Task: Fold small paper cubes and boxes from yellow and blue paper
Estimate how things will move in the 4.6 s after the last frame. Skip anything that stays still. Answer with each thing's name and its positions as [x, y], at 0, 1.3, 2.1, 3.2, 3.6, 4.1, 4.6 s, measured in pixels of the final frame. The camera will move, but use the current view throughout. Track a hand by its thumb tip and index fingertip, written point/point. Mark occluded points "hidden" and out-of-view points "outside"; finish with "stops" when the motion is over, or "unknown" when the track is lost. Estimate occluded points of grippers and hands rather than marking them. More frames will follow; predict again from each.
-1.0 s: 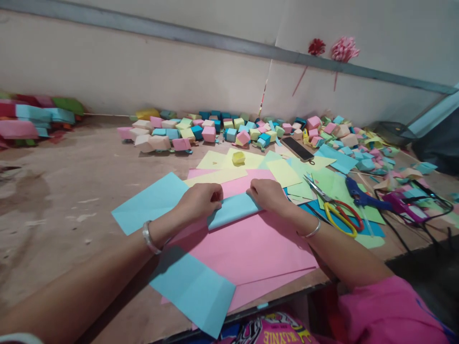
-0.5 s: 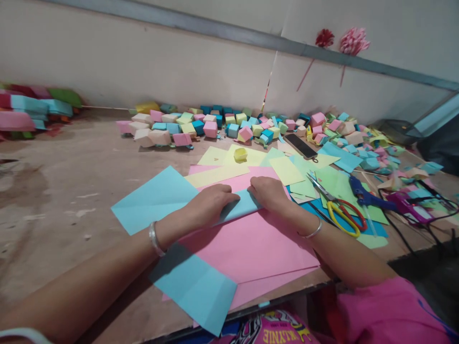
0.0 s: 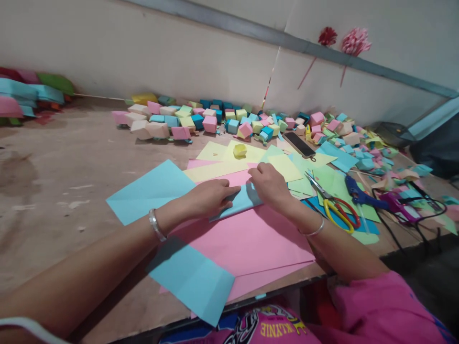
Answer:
small light blue paper square: [240, 200] [239, 201] [238, 203] [230, 204] [229, 208] [239, 219] [244, 219]
right hand: [254, 180]/[252, 180] [259, 214]/[251, 207] [230, 226]/[226, 223] [251, 220]/[247, 221] [251, 208]/[242, 199] [283, 224]/[269, 223] [268, 231]/[258, 230]

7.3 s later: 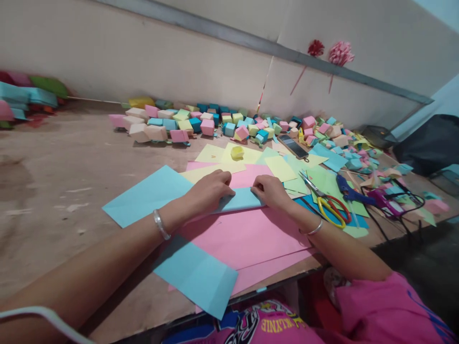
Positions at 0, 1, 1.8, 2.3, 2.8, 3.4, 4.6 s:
small light blue paper square: [238, 200] [239, 201] [240, 201] [240, 201] [241, 201] [238, 202] [241, 188]
left hand: [222, 193]/[235, 198] [231, 203]/[240, 196] [235, 212]/[239, 197] [229, 206]/[240, 196] [231, 202]/[238, 198] [230, 200]/[243, 186] [228, 189]/[232, 177]
right hand: [253, 189]/[255, 191] [245, 216]/[244, 214] [258, 220]/[251, 213] [240, 223]/[237, 220] [217, 227]/[216, 224] [278, 201]/[272, 200] [262, 205]/[254, 204]

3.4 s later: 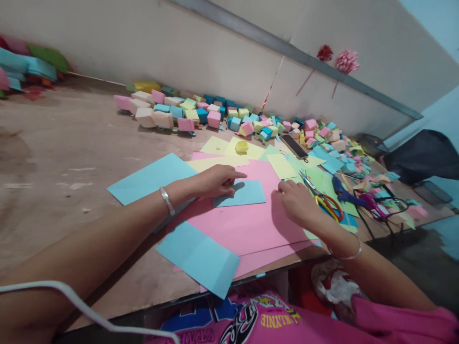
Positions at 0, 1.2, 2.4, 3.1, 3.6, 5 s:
small light blue paper square: [241, 194] [245, 181] [249, 188] [250, 188] [249, 188] [253, 189]
left hand: [233, 191]/[246, 179] [232, 180]/[236, 169] [240, 218]/[244, 214] [248, 213]/[251, 211] [250, 222]/[256, 214] [247, 222]/[240, 229]
right hand: [279, 195]/[272, 195] [265, 198]/[256, 196] [257, 198]/[267, 205] [257, 196]/[267, 205] [257, 198]/[266, 202] [269, 221]/[267, 208]

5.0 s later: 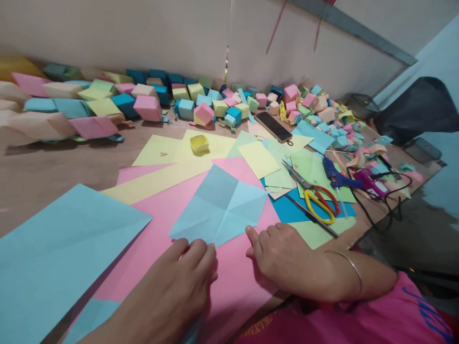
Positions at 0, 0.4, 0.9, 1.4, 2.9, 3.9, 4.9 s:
small light blue paper square: [222, 208] [204, 207] [220, 198] [229, 201] [231, 202] [234, 203] [240, 206]
left hand: [214, 270]/[207, 282] [222, 259]/[223, 236] [210, 247]/[215, 235] [211, 249]/[217, 242] [225, 254]/[235, 236] [223, 249]/[241, 235] [225, 261]/[231, 239]
right hand: [249, 248]/[245, 230] [241, 240]/[234, 229] [247, 225]/[244, 229] [241, 227]/[245, 230] [237, 215]/[249, 219] [250, 222]/[260, 219] [274, 199]/[263, 191]

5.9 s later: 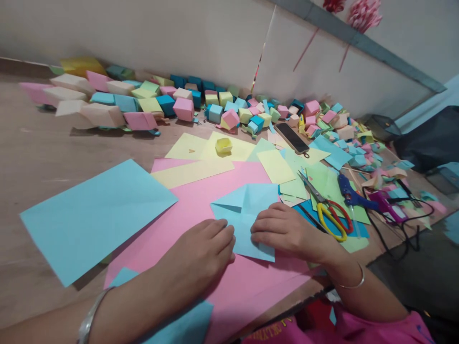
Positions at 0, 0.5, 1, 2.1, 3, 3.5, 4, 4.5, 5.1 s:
small light blue paper square: [246, 216] [247, 212] [248, 212] [248, 211] [243, 200] [246, 207] [244, 214] stops
left hand: [234, 247]/[235, 246] [231, 247]/[233, 248] [238, 237]/[227, 248] [234, 253]/[245, 240] [216, 228]/[213, 239] [207, 234]/[217, 228] [222, 244]/[237, 242] [230, 246]/[235, 234] [229, 247]/[234, 240]
right hand: [262, 238]/[255, 242] [257, 225]/[267, 232] [257, 227]/[269, 235] [258, 234]/[272, 229] [281, 206]/[264, 203] [280, 209]/[270, 215] [270, 228]/[264, 233] [263, 235]/[262, 238] [258, 233]/[272, 233]

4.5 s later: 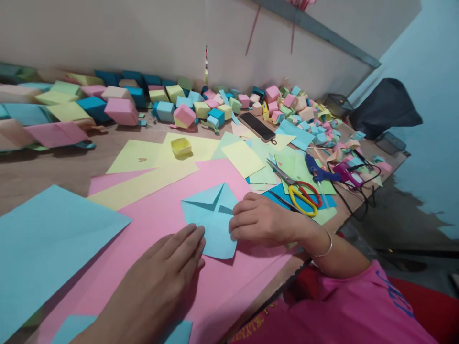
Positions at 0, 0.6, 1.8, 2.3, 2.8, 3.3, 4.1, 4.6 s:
left hand: [201, 257]/[207, 242] [200, 259]/[206, 248] [204, 246]/[215, 240] [204, 247]/[221, 233] [201, 248]/[220, 233] [201, 250]/[230, 235] [201, 262]/[203, 276] [194, 262]/[201, 274]
right hand: [235, 236]/[236, 238] [231, 234]/[247, 230] [226, 222]/[241, 222] [223, 223]/[240, 220] [240, 219]/[251, 216] [240, 219]/[248, 221] [237, 222]/[246, 219] [239, 223]/[245, 221]

